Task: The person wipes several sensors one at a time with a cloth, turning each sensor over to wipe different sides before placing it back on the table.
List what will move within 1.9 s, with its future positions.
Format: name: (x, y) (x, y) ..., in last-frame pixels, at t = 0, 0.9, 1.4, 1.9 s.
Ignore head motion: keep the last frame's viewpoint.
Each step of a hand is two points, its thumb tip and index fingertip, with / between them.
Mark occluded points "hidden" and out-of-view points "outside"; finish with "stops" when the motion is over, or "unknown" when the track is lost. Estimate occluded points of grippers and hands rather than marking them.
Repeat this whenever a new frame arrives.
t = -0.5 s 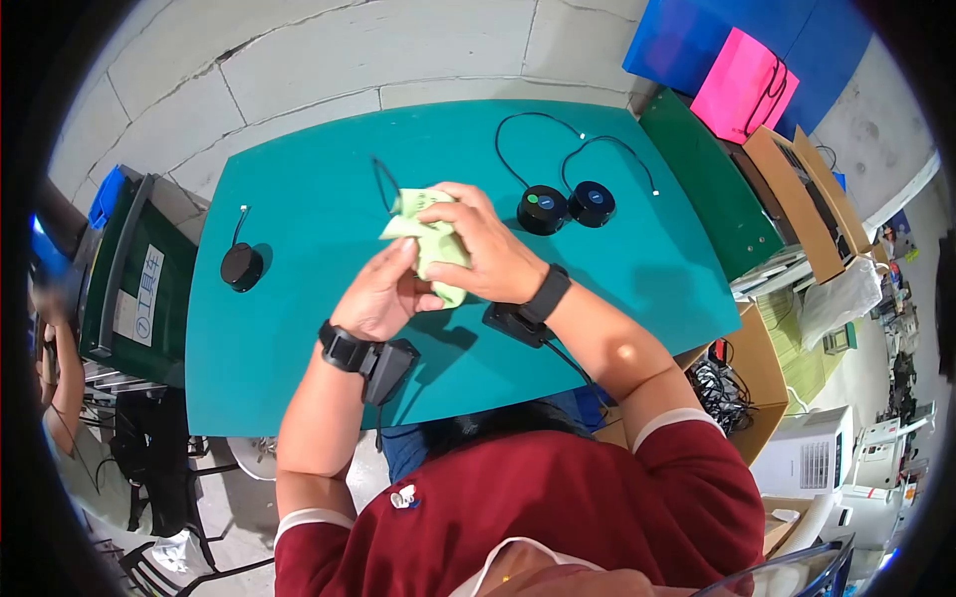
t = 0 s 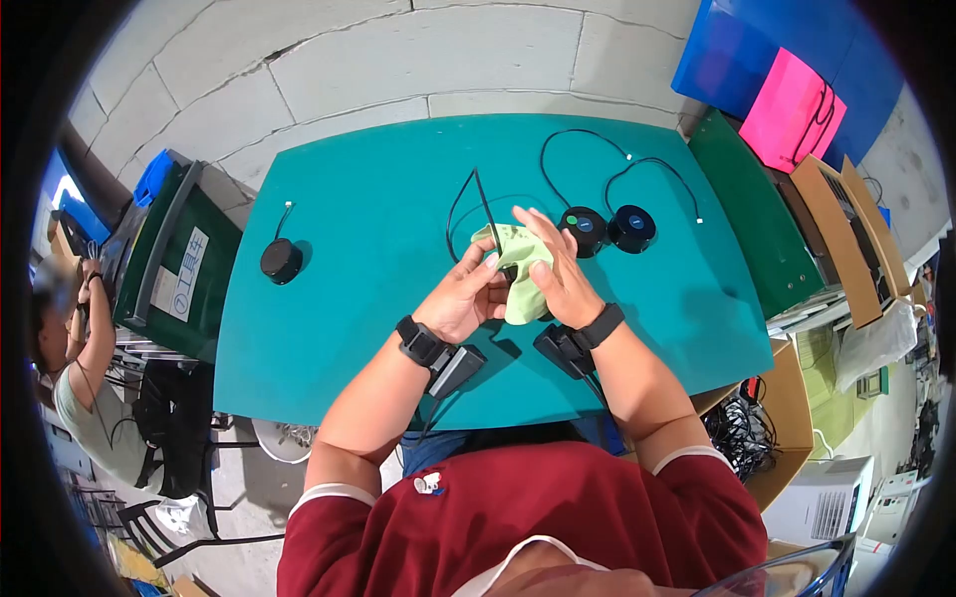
light green cloth: (520, 269) (508, 272) (511, 282) (542, 250)
round black sensor with cable: (506, 273) (492, 278) (504, 294) (496, 267)
left hand: (492, 257)/(505, 240) (508, 295)/(495, 241) (494, 275)/(518, 270) (499, 264)/(485, 255)
right hand: (531, 266)/(521, 213) (512, 276)/(512, 246) (522, 270)/(517, 254) (565, 222)/(538, 226)

